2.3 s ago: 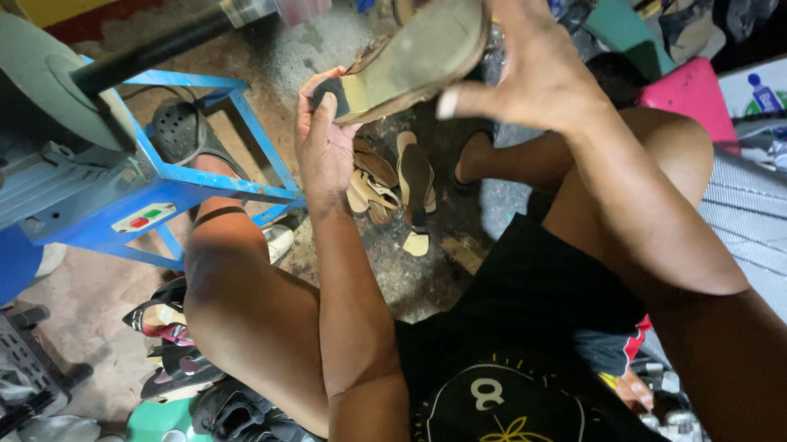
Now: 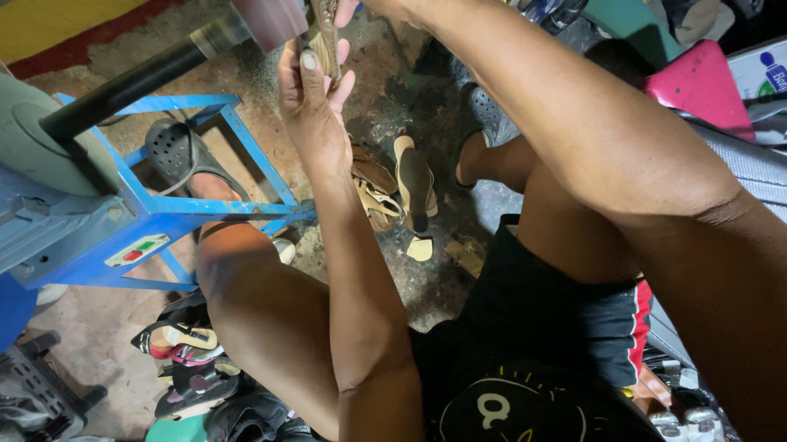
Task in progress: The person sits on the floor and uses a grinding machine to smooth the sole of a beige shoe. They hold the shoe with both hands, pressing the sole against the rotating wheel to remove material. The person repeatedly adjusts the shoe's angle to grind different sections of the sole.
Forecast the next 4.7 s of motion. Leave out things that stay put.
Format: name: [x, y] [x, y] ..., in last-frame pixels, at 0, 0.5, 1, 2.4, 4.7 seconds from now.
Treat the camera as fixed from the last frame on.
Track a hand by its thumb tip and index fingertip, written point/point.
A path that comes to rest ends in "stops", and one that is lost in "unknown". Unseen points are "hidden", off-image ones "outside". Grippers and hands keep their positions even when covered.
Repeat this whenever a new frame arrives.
brown sandal with beige sole and black heel: [325, 31] [328, 32] [413, 30] [414, 25] [325, 27]
left hand: [306, 58]/[302, 35] [315, 67]/[301, 38] [386, 101]/[363, 73] [430, 111]/[394, 76] [315, 73]/[298, 64]

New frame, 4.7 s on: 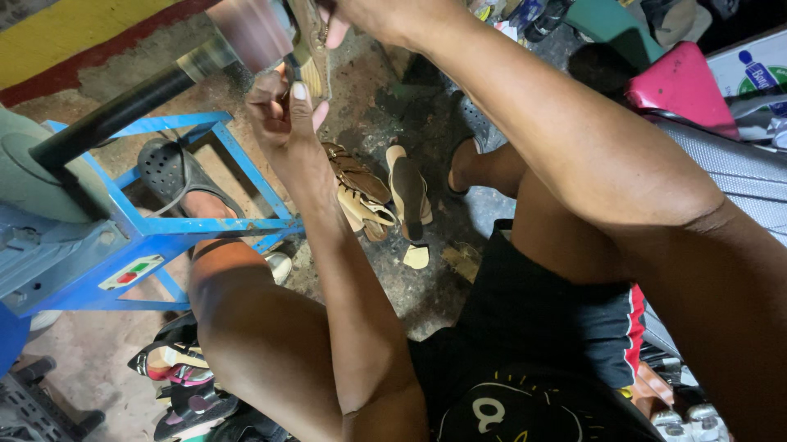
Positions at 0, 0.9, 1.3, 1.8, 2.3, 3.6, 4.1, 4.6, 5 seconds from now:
brown sandal with beige sole and black heel: [307, 43] [619, 105] [660, 130] [620, 119] [492, 105] [308, 62] [381, 73] [402, 136] [412, 150]
left hand: [299, 87]/[282, 80] [526, 235]/[535, 210] [536, 241]/[529, 233] [504, 209]/[506, 211] [355, 149]/[358, 133] [303, 98]/[295, 79] [325, 107]/[317, 86] [374, 157]/[368, 160] [322, 136]/[330, 144]
right hand: outside/[333, 14] outside/[572, 23] [673, 0]/[635, 16] outside [533, 33]/[520, 51] [320, 30]/[321, 17] [422, 55]/[415, 37] [420, 153]/[420, 83] [443, 134]/[432, 112]

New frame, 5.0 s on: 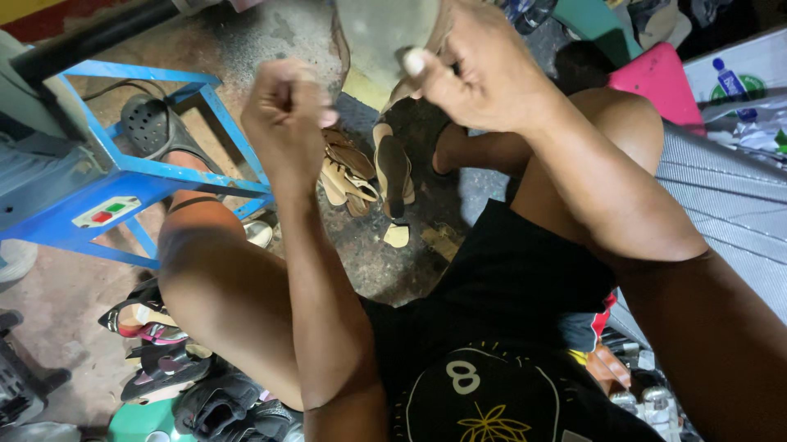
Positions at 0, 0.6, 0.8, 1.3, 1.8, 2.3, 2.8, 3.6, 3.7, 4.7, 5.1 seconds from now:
brown sandal with beige sole and black heel: [384, 49] [402, 64] [404, 78] [406, 103] [407, 117] [419, 113] stops
brown sandal with beige sole and black heel: [348, 153] [348, 153] [348, 153] [348, 153] [348, 153] [348, 153] [348, 153] [348, 153] [324, 112] [332, 141] hidden
left hand: [303, 73]/[311, 81] [300, 98]/[314, 99] [285, 94]/[301, 107] [246, 103]/[262, 116] [247, 88]/[272, 109] [273, 74]/[276, 82] [251, 81]/[260, 92] [247, 95]/[258, 99] [226, 93]/[252, 106] [364, 168]/[353, 111] [393, 163]/[396, 136]
right hand: [419, 65]/[411, 50] [449, 19]/[436, 22] unknown

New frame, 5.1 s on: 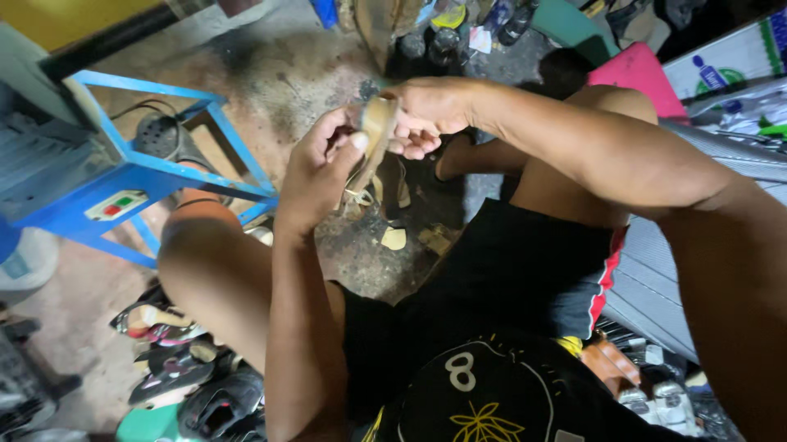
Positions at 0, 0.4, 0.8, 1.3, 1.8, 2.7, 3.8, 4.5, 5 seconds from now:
brown sandal with beige sole and black heel: [373, 145] [370, 139] [333, 88] [292, 44] [287, 32] [283, 36] [289, 31] [287, 34] [280, 33]
left hand: [362, 137]/[365, 113] [304, 78]/[336, 89] [296, 59]/[304, 44] [277, 30]/[274, 12] [275, 19]/[274, 3] [274, 24]/outside [270, 16]/outside [272, 25]/outside [266, 20]/outside
right hand: [372, 90]/[386, 141] [344, 56]/[339, 57] [315, 15]/[324, 47] outside/[281, 19] outside/[282, 6] outside/[299, 7] outside/[299, 6] outside outside

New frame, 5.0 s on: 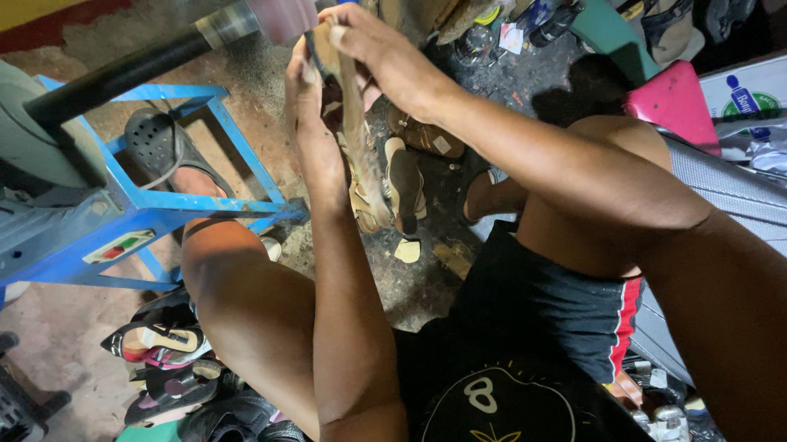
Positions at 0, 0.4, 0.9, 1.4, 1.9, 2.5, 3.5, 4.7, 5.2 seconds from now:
brown sandal with beige sole and black heel: [352, 123] [355, 122] [353, 103] [350, 102] [359, 117] [351, 118] stops
left hand: [306, 72]/[309, 38] [301, 63]/[312, 36] [310, 57]/[299, 37] [303, 52]/[303, 31] [311, 64]/[302, 36] [309, 64]/[308, 40] [316, 55]/[310, 37] [313, 51]/[315, 38] [318, 58]/[314, 36]
right hand: [340, 32]/[318, 25] [340, 27]/[322, 34] outside/[341, 50] outside/[335, 47] [342, 16]/[333, 42] [339, 42]/[319, 20] [341, 32]/[326, 38] [340, 22]/[338, 44] [343, 36]/[326, 38]

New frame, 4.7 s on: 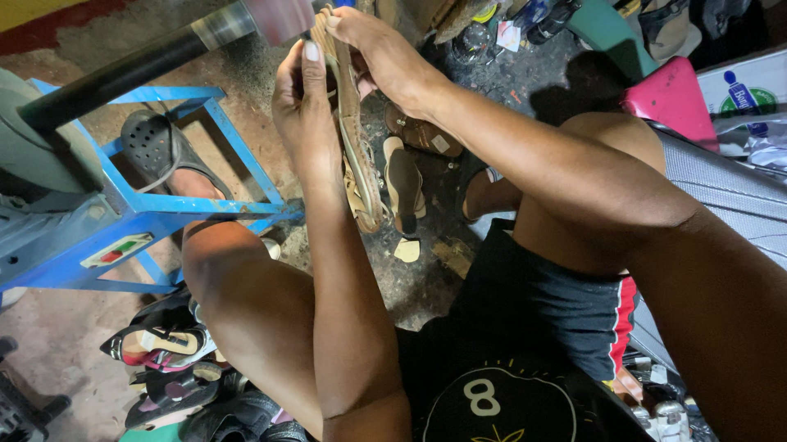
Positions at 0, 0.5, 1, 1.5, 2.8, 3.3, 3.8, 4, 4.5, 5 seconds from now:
brown sandal with beige sole and black heel: [347, 117] [347, 112] [348, 105] [342, 89] [339, 75] [341, 81] [339, 81] [339, 81] [337, 76] [327, 59]
left hand: [307, 52]/[309, 39] [313, 59]/[309, 36] [317, 62]/[307, 30] [320, 65]/[298, 31] [325, 74]/[303, 35] [317, 59]/[302, 33] [315, 60]/[303, 34] [316, 64]/[301, 35] [322, 76]/[301, 39] [325, 78]/[296, 36]
right hand: [334, 22]/[333, 44] [338, 35]/[321, 38] [343, 39]/[315, 16] [328, 55]/[320, 33] [334, 65]/[323, 24] [323, 46]/[321, 35] [322, 48]/[318, 35] [324, 55]/[320, 40] [329, 65]/[317, 31] [331, 76]/[317, 13]

